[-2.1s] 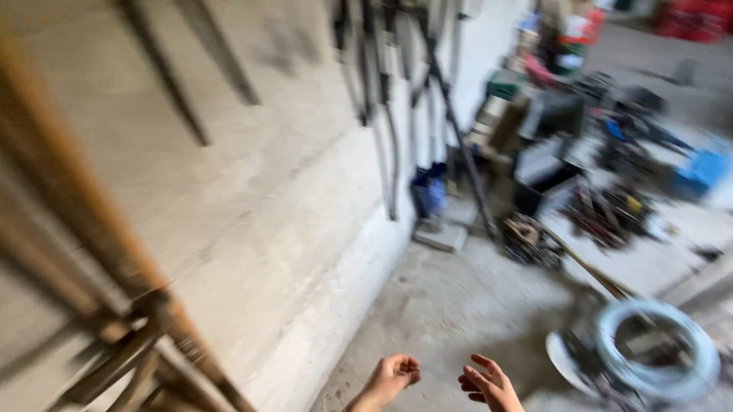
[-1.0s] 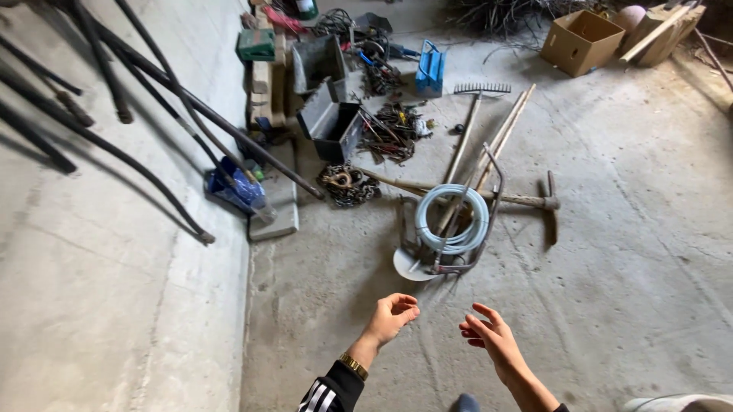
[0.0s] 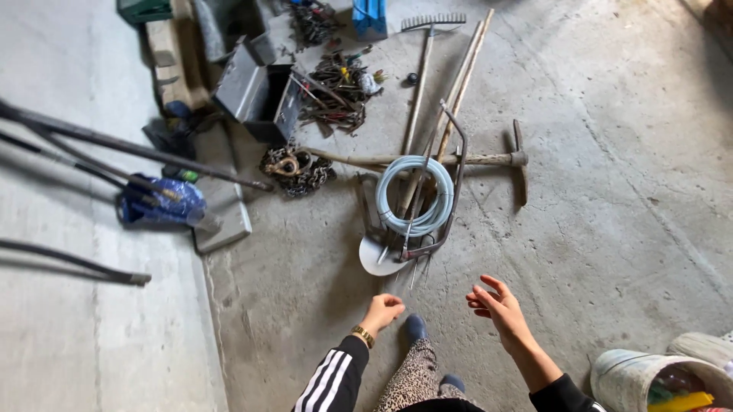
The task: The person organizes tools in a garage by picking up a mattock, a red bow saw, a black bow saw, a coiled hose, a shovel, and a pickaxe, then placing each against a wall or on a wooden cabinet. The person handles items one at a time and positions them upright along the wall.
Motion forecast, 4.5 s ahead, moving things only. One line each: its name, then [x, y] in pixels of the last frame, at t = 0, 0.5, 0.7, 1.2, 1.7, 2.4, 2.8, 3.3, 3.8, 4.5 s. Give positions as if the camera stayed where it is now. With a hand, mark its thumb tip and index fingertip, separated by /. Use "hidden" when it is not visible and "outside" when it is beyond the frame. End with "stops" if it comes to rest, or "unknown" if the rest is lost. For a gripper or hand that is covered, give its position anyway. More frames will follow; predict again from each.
dark rusty bow saw: [452, 189] [452, 189] [452, 189] [452, 189] [452, 189] [452, 189] [452, 189] [452, 189] [459, 201] [491, 174]
left hand: [405, 307]/[403, 304] [412, 284]/[409, 280] [418, 270]/[416, 267] [453, 231]/[449, 231] [470, 213]/[465, 213] [469, 188]/[464, 188] [473, 197]/[464, 197] [469, 199]/[459, 199] [464, 209]/[457, 208] [490, 192]/[488, 200]
right hand: [478, 289]/[479, 278] [485, 258]/[493, 254] [495, 243]/[503, 239] [541, 192]/[544, 190] [532, 174]/[534, 176] [502, 157]/[506, 164] [498, 167]/[502, 172] [485, 180]/[489, 183] [483, 190]/[486, 193] [480, 182]/[487, 188]

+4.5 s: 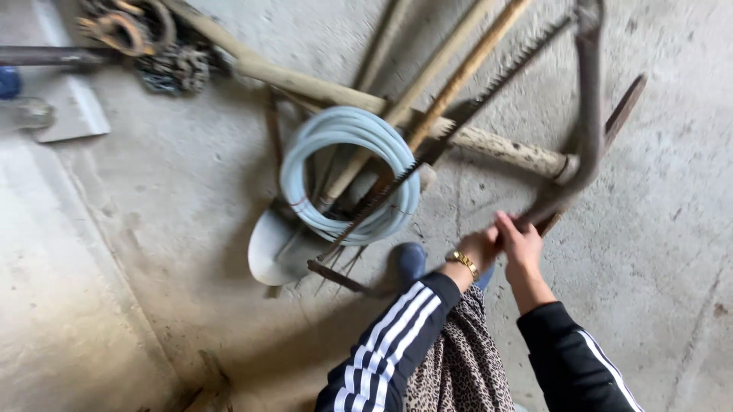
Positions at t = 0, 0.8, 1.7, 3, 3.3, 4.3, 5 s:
dark rusty bow saw: [533, 206] outside outside outside outside outside outside
left hand: [508, 238]/[496, 241] outside/[380, 379] outside outside outside outside outside
right hand: [500, 212]/[511, 216] outside unknown

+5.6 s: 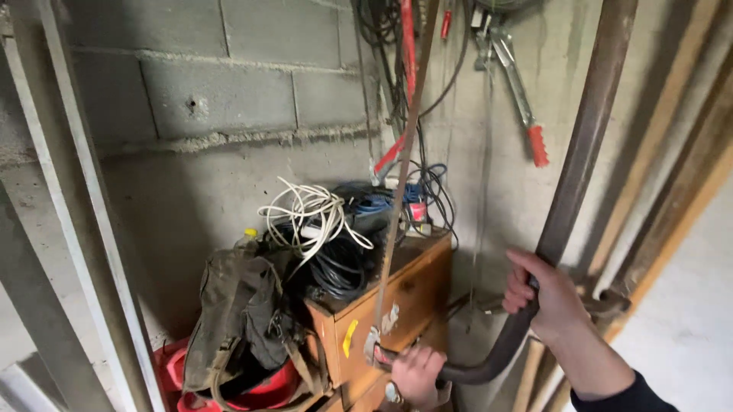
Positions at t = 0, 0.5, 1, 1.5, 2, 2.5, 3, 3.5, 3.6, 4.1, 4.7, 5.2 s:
dark rusty bow saw: [575, 172] [669, 107] [486, 78] [391, 56] [375, 49] [370, 56] [373, 74] [385, 71] [384, 72] [389, 86] stops
left hand: [448, 380]/[442, 362] [443, 262]/[436, 255] [422, 181]/[412, 168] [383, 141]/[376, 130] [378, 138]/[373, 131] [382, 146]/[377, 133] [392, 170]/[386, 162] [398, 181]/[392, 170] [399, 181]/[391, 169] [404, 182]/[395, 154] [488, 219]/[493, 194] outside/[610, 403]
right hand: [509, 254]/[528, 282] [478, 229]/[485, 211] [445, 147]/[445, 160] [395, 106]/[401, 116] [389, 103]/[402, 110] [391, 113]/[399, 123] [400, 140]/[414, 145] [404, 154]/[418, 156] [402, 154]/[412, 158] [412, 173]/[423, 172] [500, 246]/[508, 240] outside

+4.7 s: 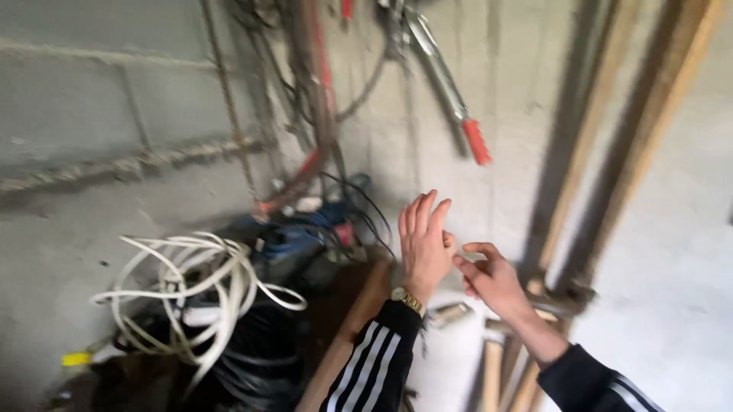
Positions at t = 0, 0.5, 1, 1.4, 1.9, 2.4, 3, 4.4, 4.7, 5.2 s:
left hand: [442, 234]/[448, 201] outside outside outside outside unknown
right hand: [462, 264]/[465, 253] outside outside outside unknown

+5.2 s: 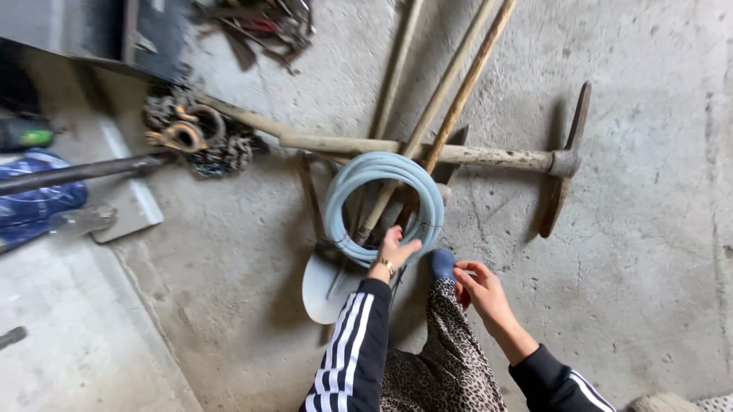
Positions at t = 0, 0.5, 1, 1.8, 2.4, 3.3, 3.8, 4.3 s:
coiled pale blue hose: [384, 209] [381, 209] [383, 206] [385, 202] [347, 256] outside outside outside
left hand: [422, 243]/[400, 230] [420, 174]/[399, 188] [410, 185]/[405, 193] [418, 185]/[414, 187] [356, 263]/[365, 257] outside outside outside
right hand: [454, 270]/[456, 268] [469, 244]/[468, 245] [468, 247]/[465, 248] [457, 240]/[456, 239] [427, 313]/[446, 261] outside outside outside

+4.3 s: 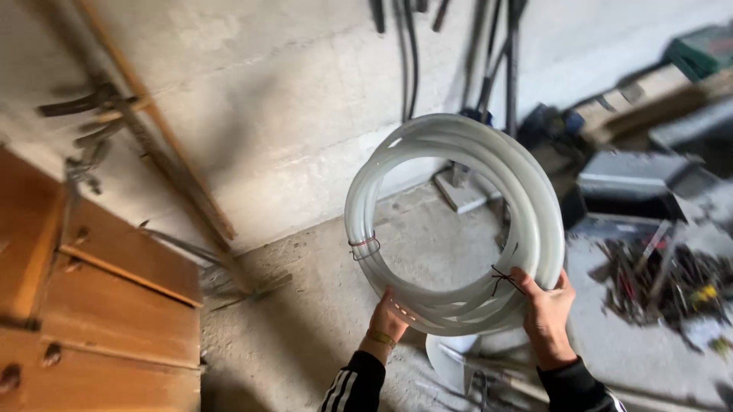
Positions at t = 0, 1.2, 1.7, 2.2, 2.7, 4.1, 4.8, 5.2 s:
coiled pale blue hose: [454, 224] [202, 238] [112, 193] outside outside outside outside hidden
left hand: [391, 286]/[404, 283] [177, 326]/[189, 314] [121, 298]/[37, 308] [50, 199]/[20, 169] outside outside outside outside
right hand: [515, 272]/[531, 262] [264, 257]/[281, 238] [198, 226]/[217, 210] [91, 113]/[104, 102] outside outside outside outside

